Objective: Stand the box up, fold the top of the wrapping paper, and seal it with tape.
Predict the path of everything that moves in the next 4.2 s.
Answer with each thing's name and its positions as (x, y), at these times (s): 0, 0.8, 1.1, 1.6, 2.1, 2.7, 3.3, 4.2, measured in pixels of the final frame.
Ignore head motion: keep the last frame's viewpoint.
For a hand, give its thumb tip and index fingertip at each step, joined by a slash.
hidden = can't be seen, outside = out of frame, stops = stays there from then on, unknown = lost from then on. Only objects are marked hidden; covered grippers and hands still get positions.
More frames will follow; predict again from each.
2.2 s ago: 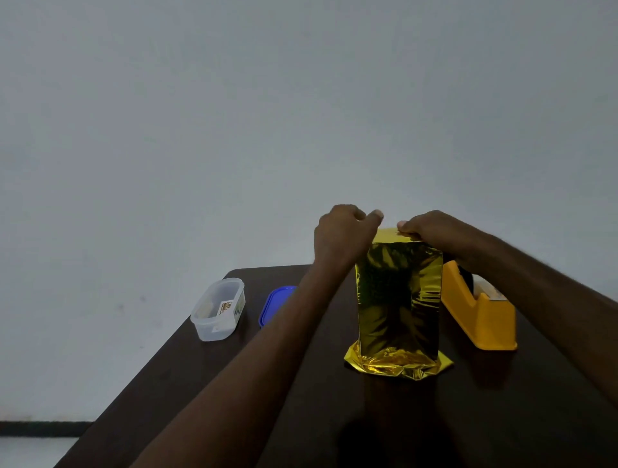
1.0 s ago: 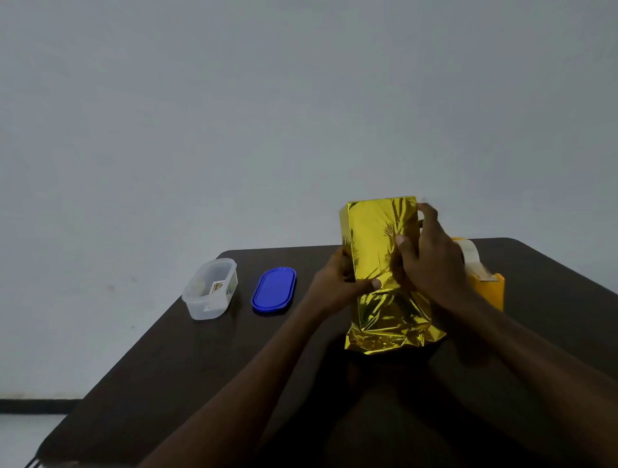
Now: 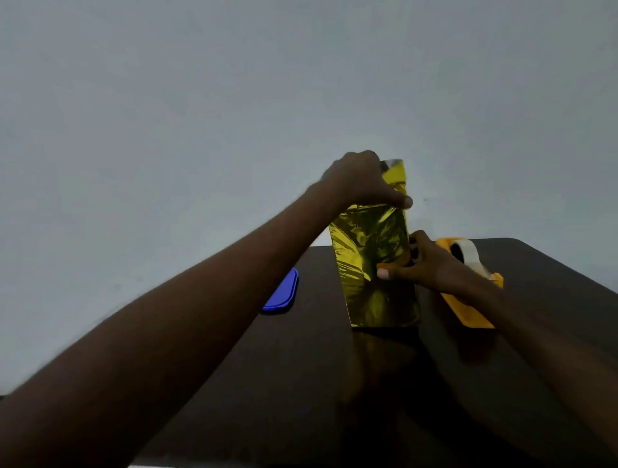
left hand: (408, 200)/(369, 185) (425, 184)/(411, 183) (425, 182)/(409, 185) (389, 179)/(393, 173) (359, 189)/(368, 179) (362, 199)/(348, 190) (373, 167)/(345, 168) (416, 153)/(414, 154)
right hand: (380, 272)/(396, 241) (405, 261)/(402, 231) (413, 241)/(405, 217) (409, 240)/(404, 218) (412, 239)/(404, 217) stops

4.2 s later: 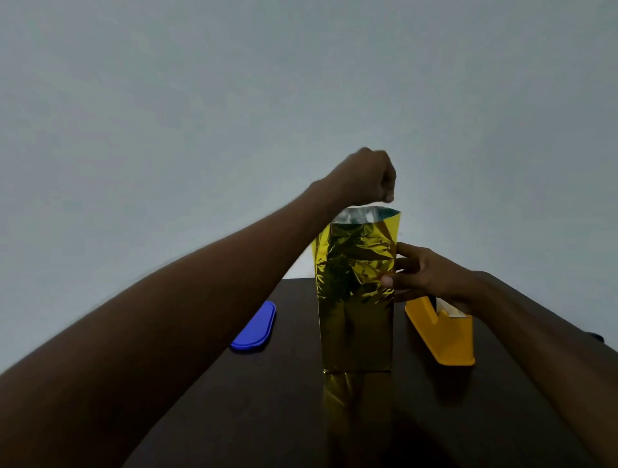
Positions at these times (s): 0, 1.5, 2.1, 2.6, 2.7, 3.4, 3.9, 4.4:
box wrapped in gold foil paper: (356, 292) (353, 293) (356, 297) (355, 303) stops
left hand: (387, 196)/(384, 197) (301, 244)/(298, 246) (330, 244)/(333, 242) (348, 259)/(343, 246) (348, 261)/(344, 245) (351, 265)/(346, 246) (337, 238)/(338, 235) (346, 253)/(344, 246)
right hand: (383, 282)/(373, 253) (383, 282)/(370, 256) (376, 275)/(372, 253) (380, 277)/(368, 251) (380, 278)/(367, 253) (345, 241)/(367, 254) stops

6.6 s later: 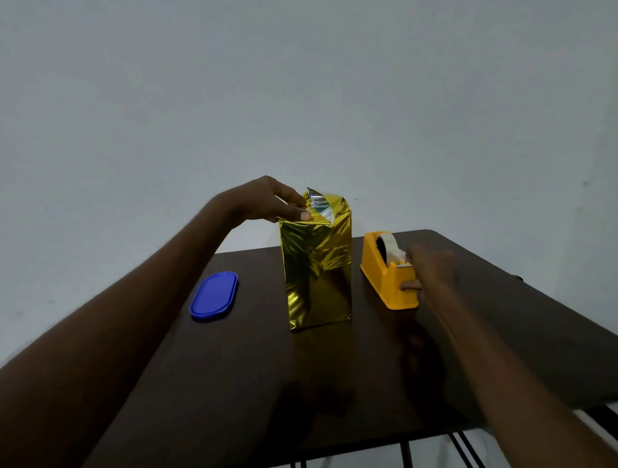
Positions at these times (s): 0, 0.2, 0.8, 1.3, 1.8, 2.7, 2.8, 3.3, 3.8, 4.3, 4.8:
box wrapped in gold foil paper: (318, 264) (317, 264) (316, 265) (316, 265) (316, 267) (317, 265) (317, 265) (316, 265) (315, 266) (298, 250) (302, 251)
piece of clear tape: (402, 256) (407, 269) (402, 287) (309, 176) (306, 199) hidden hidden hidden hidden hidden hidden
left hand: (308, 214)/(308, 203) (306, 214)/(308, 205) (304, 215)/(306, 204) (304, 215)/(304, 204) (302, 214)/(302, 204) (302, 214)/(302, 205) (302, 213)/(303, 205) (303, 215)/(304, 205) (303, 214)/(304, 206) (302, 188)/(285, 207) (283, 206)/(288, 185)
right hand: (407, 251)/(410, 258) (409, 267)/(410, 275) (403, 289)/(399, 293) (306, 165)/(306, 169) (306, 192)/(310, 196) (299, 164)/(329, 154) (300, 189)/(335, 176) (299, 203)/(324, 214) (299, 204)/(319, 214) (330, 155)/(328, 161) (296, 228)/(303, 204)

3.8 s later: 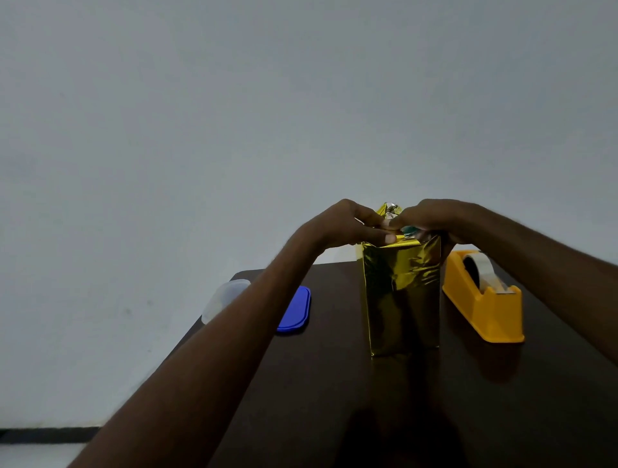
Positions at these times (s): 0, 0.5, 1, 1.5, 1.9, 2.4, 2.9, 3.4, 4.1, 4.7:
box wrapped in gold foil paper: (402, 288) (382, 270) (387, 271) (389, 276) (392, 277) (391, 277) (392, 280) (392, 283) stops
left hand: (390, 233)/(389, 224) (388, 206)/(367, 225) (367, 224)/(372, 203) (387, 202)/(379, 196) (375, 213)/(371, 202) (366, 185)/(372, 183) (358, 227)/(355, 226) (361, 227)/(367, 222) (367, 229)/(368, 223) (369, 229)/(371, 223)
right hand: (383, 222)/(404, 233) (419, 171)/(416, 177) (381, 247)/(387, 222) (411, 226)/(410, 230) (423, 204)/(408, 219) (404, 201)/(405, 220) (400, 219)/(413, 233) (400, 205)/(403, 231) (371, 219)/(391, 202) (387, 231)/(389, 209)

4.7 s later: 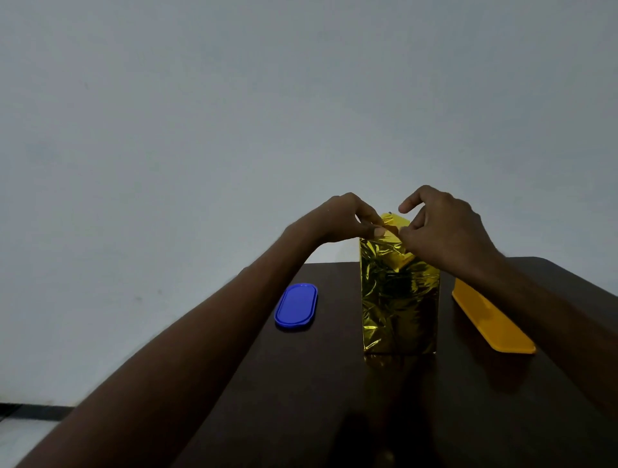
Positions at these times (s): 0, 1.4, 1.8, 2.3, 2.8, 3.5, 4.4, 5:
left hand: (380, 230)/(382, 224) (378, 231)/(384, 225) (379, 232)/(385, 223) (381, 230)/(387, 225) (390, 239)/(391, 224) (393, 230)/(394, 224) (392, 229)/(393, 222) (397, 234)/(394, 218)
right hand: (398, 232)/(402, 210) (407, 248)/(412, 244) (401, 229)/(407, 231) (389, 243)/(394, 220) (396, 276)/(395, 239) (427, 259)/(420, 247) (403, 257)/(407, 224) (408, 264)/(403, 226)

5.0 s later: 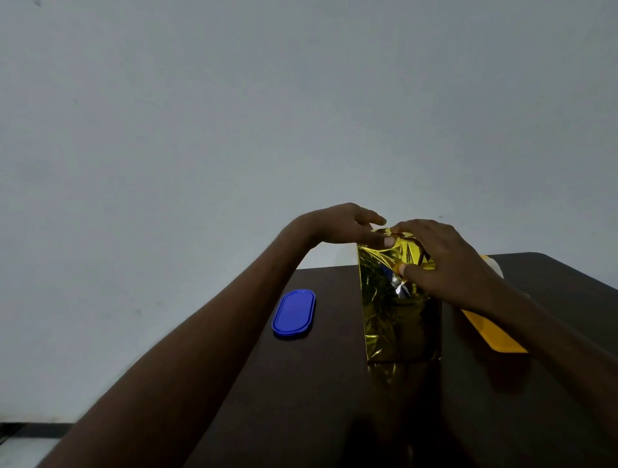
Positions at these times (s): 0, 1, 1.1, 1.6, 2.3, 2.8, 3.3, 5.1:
left hand: (388, 237)/(385, 221) (396, 239)/(391, 229) (395, 238)/(390, 229) (382, 224)/(385, 227) (393, 230)/(390, 228) (392, 249)/(388, 227) (388, 237)/(389, 226) (394, 240)/(393, 226)
right hand: (400, 267)/(395, 229) (412, 235)/(394, 230) (415, 229)/(398, 229) (414, 233)/(402, 236) (404, 254)/(403, 238) (406, 255)/(404, 238) (413, 246)/(405, 239) (517, 288)/(523, 290)

